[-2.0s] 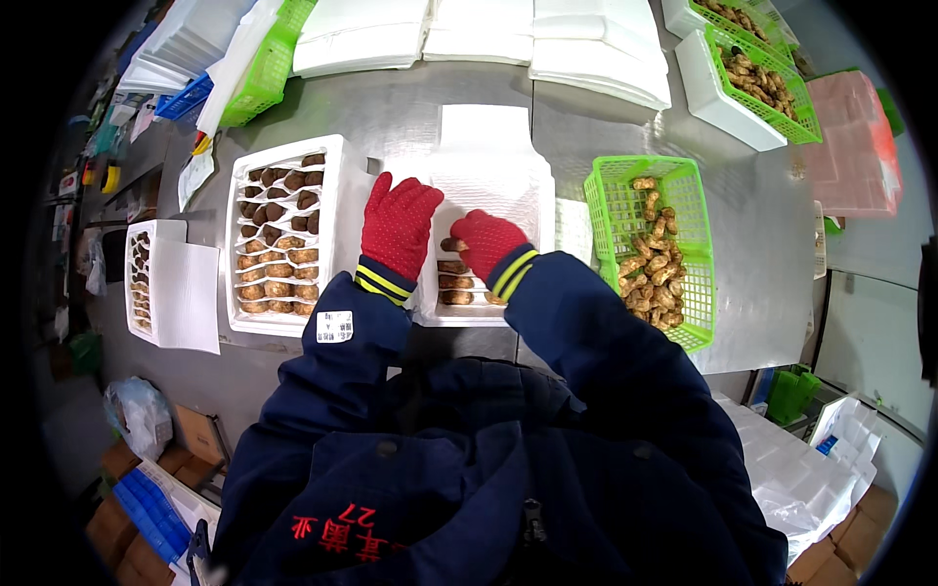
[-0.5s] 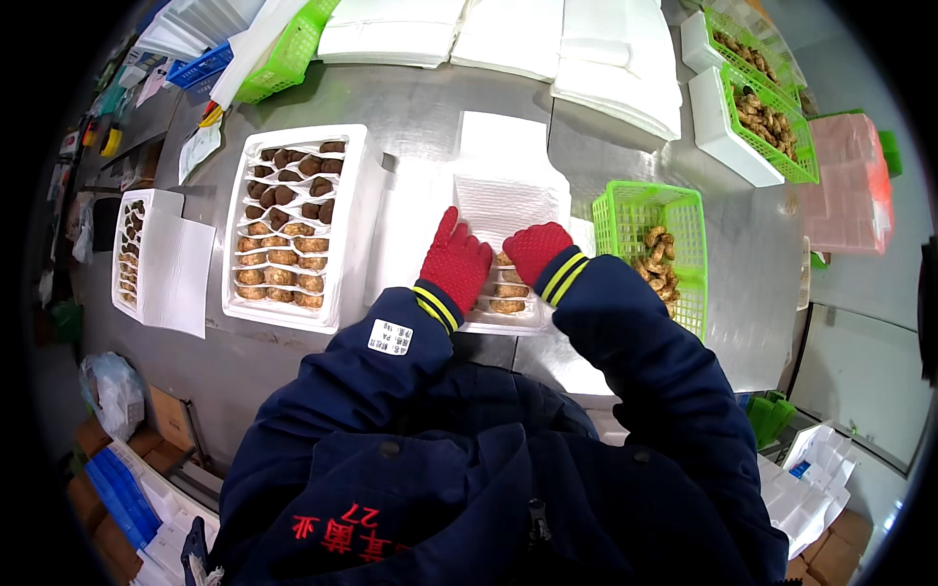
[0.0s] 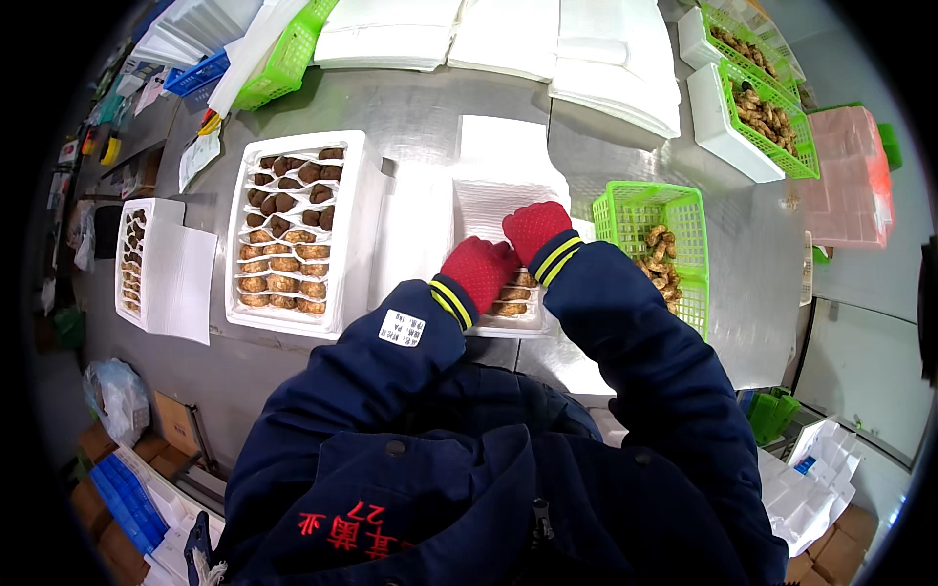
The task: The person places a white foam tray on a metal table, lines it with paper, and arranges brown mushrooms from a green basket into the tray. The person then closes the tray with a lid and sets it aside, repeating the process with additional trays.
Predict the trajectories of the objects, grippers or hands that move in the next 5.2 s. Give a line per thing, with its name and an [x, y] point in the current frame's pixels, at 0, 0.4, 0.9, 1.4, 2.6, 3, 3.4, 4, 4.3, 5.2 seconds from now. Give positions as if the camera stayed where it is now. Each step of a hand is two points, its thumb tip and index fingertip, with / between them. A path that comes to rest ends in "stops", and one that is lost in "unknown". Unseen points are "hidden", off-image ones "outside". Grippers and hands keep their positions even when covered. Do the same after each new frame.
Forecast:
white pleated paper liner: [504, 183] [504, 181] [498, 194] [511, 198] [511, 198] [511, 198] [511, 198] [506, 188] [506, 187] [500, 204]
brown mushroom: hidden hidden hidden hidden [677, 252] [648, 217] [474, 240] hidden hidden [468, 243]
left hand: [499, 271]/[508, 256] [490, 237]/[484, 234] [482, 253]/[479, 251] [442, 241]/[472, 215] [494, 256]/[517, 240] [443, 196]/[457, 172] [430, 207]/[443, 186] [495, 255]/[501, 243] [488, 227]/[488, 220] [464, 227]/[483, 208]
right hand: [518, 236]/[521, 235] [510, 235]/[513, 231] [507, 256]/[509, 255] [644, 233]/[660, 228] [676, 246]/[681, 245] [627, 223]/[637, 210] [486, 238]/[476, 225] [512, 227]/[514, 226] [508, 228]/[511, 227] [645, 237]/[660, 239]

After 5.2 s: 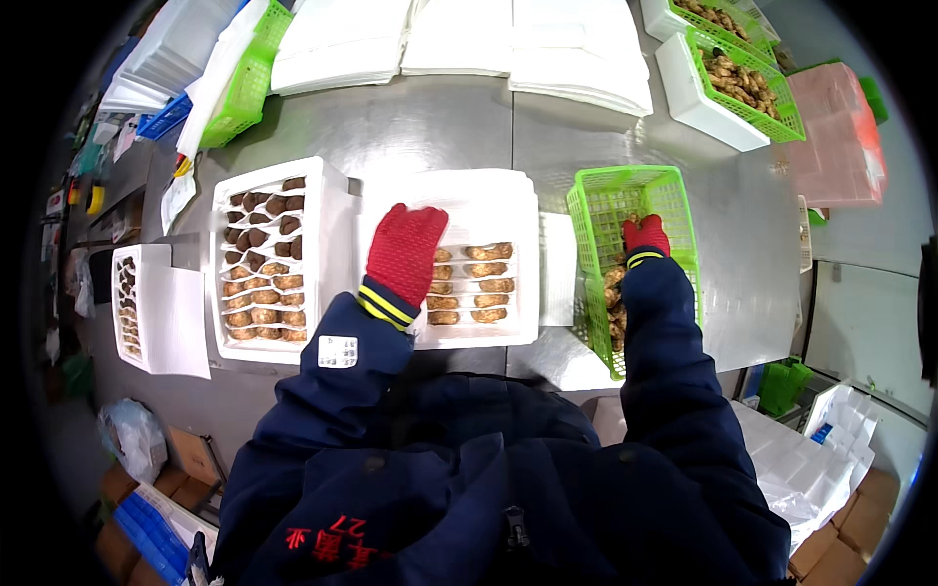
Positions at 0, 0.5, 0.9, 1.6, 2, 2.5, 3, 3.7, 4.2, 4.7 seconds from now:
white pleated paper liner: [469, 215] [469, 215] [469, 215] [469, 215] [469, 215] [469, 215] [469, 215] [469, 215] [469, 215] [471, 188]
brown mushroom: [632, 223] [554, 179] [551, 173] [496, 204] [443, 235] hidden hidden hidden hidden [443, 241]
left hand: [433, 239]/[450, 217] [456, 281]/[460, 244] [456, 275]/[462, 243] [466, 274]/[466, 249] [467, 277]/[469, 252] [447, 253]/[451, 234] [437, 258]/[448, 236] [453, 260]/[460, 243] [458, 252]/[472, 227] [437, 217]/[418, 181]
right hand: [629, 223]/[646, 223] [562, 196]/[564, 183] [559, 168]/[557, 160] [500, 208]/[497, 189] [456, 239]/[450, 225] [525, 219]/[515, 200] [648, 225]/[649, 215] [492, 235]/[486, 228] [500, 221]/[498, 206] [515, 209]/[518, 178]

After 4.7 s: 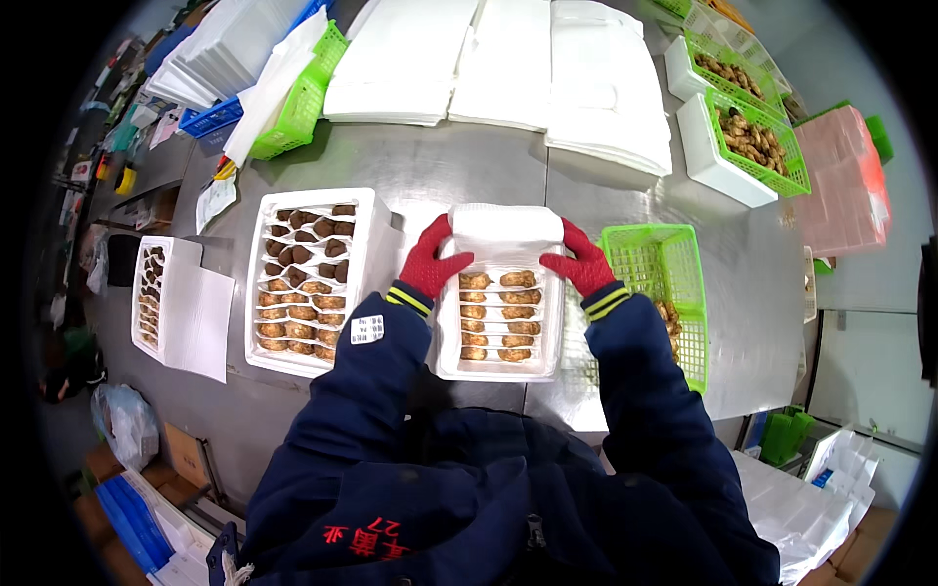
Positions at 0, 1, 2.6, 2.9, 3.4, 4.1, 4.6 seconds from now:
white pleated paper liner: [506, 234] [505, 246] [515, 197] [550, 180] [531, 208] [503, 231] [503, 225]
left hand: [470, 259]/[454, 222] [473, 262]/[455, 244] [134, 556]/[131, 569] [129, 548]/[135, 550] [115, 508]/[122, 507] [413, 299]/[428, 277] [457, 295]/[466, 265]
right hand: [543, 258]/[548, 229] [528, 264]/[551, 254] [517, 263]/[508, 234] [543, 240]/[542, 214] [552, 257]/[549, 236] [499, 281]/[497, 264] [602, 292]/[601, 273]

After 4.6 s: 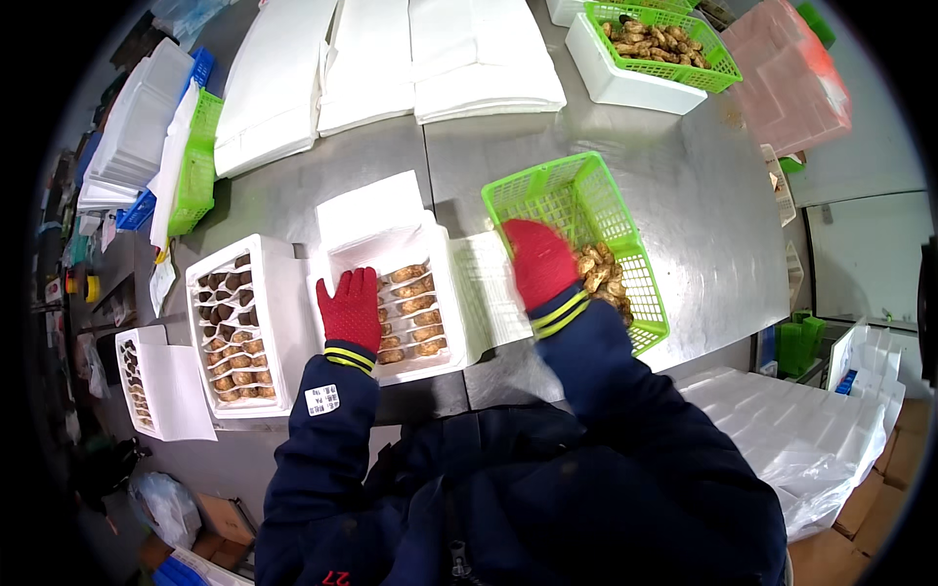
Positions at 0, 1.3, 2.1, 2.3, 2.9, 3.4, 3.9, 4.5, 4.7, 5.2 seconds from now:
white pleated paper liner: [375, 224] [375, 224] [375, 224] [375, 224] [370, 224] [381, 241] [387, 238] [392, 246] [382, 237] [385, 240]
brown mushroom: hidden hidden [444, 240] [404, 254] [417, 254] stops
left hand: [369, 302]/[369, 271] [383, 301]/[381, 275] [380, 298]/[379, 261] [383, 293]/[381, 264] [385, 293]/[379, 264] [370, 265]/[358, 245] [372, 264]/[355, 250] [360, 284]/[361, 264] [394, 273]/[390, 256] [395, 270]/[392, 260]
right hand: [508, 257]/[500, 237] [523, 224]/[516, 208] [460, 250]/[449, 231] [410, 261]/[406, 254] [438, 242]/[432, 232] [427, 239]/[435, 215] [423, 239]/[432, 223] [428, 233]/[450, 221] [422, 236]/[443, 222] [411, 263]/[416, 254]

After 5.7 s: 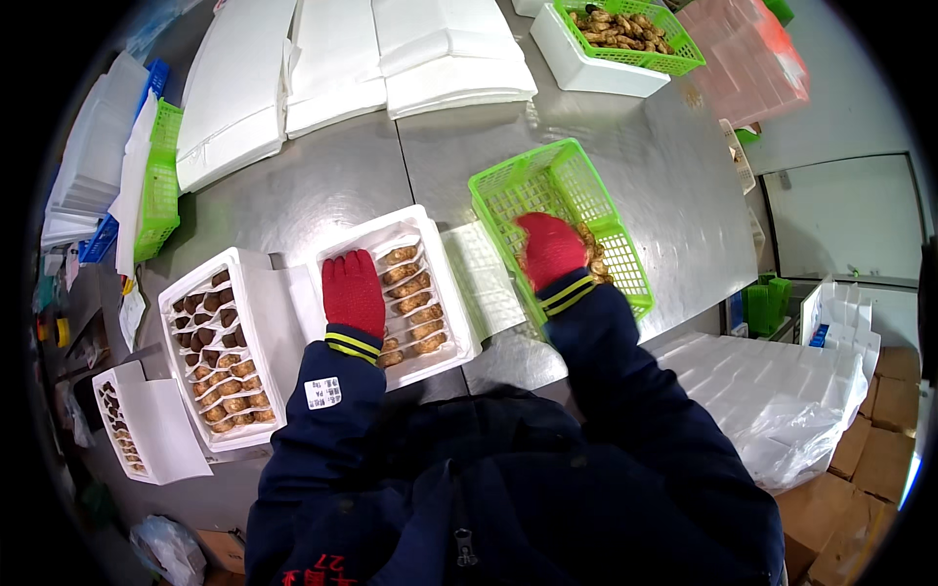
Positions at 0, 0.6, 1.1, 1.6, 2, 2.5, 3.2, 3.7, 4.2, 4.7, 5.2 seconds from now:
brown mushroom: hidden [524, 227] [354, 261] stops
brown mushroom: hidden hidden hidden hidden hidden [569, 249] [456, 246] hidden hidden hidden [398, 238]
left hand: [366, 276]/[362, 256] [381, 303]/[375, 279] [399, 293]/[383, 261] [392, 298]/[376, 269] [398, 294]/[378, 263] [379, 292]/[376, 259] [404, 291]/[399, 266] [402, 274]/[398, 247] [414, 282]/[412, 258] [404, 276]/[393, 248] [392, 285]/[380, 260]
right hand: [519, 244]/[510, 224] [517, 242]/[520, 225] [370, 254]/[372, 243] [357, 265]/[369, 250] [364, 263]/[374, 257] [571, 251]/[570, 240] [470, 253]/[458, 234] [411, 249]/[389, 241] [409, 249]/[404, 241] [405, 252]/[403, 243] [415, 257]/[414, 247]

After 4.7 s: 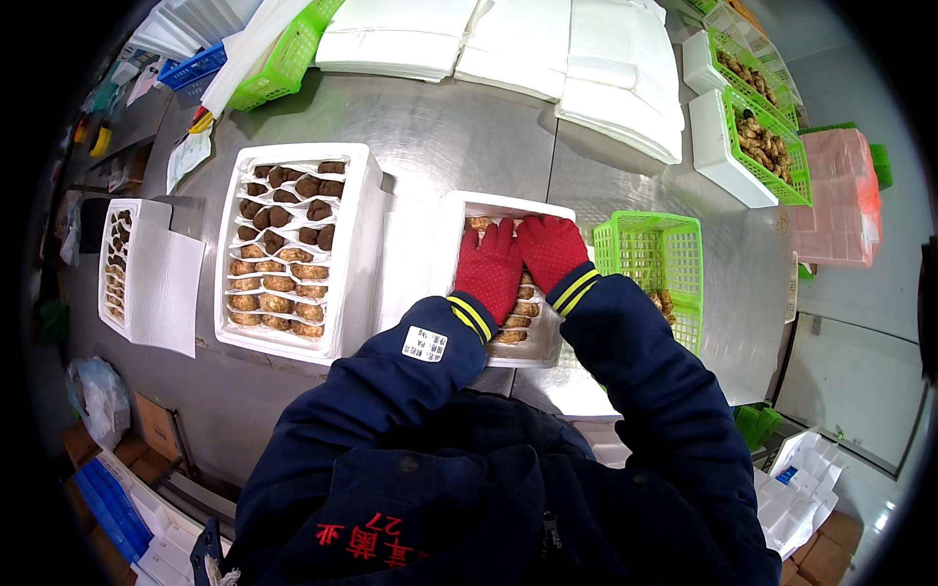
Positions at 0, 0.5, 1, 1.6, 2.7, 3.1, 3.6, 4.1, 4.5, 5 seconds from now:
long white paper sheet: [621, 82] [621, 82] [621, 82] [630, 63] [577, 113] [564, 156] [536, 224] [549, 118] [499, 186] [509, 160]
left hand: [513, 262]/[517, 232] [500, 264]/[500, 236] [423, 251]/[414, 221] [453, 254]/[430, 223] [458, 256]/[437, 225] [474, 254]/[468, 191] [467, 278]/[477, 259] [530, 120]/[531, 78] [465, 274]/[473, 267] [469, 215]/[463, 196]
right hand: [525, 242]/[526, 232] [533, 250]/[534, 241] [563, 279]/[575, 247] [632, 148]/[638, 136] [568, 166]/[563, 160] [540, 295]/[532, 263] [610, 301]/[602, 276] [671, 136]/[689, 93] [569, 291]/[569, 279] [472, 386]/[491, 335]

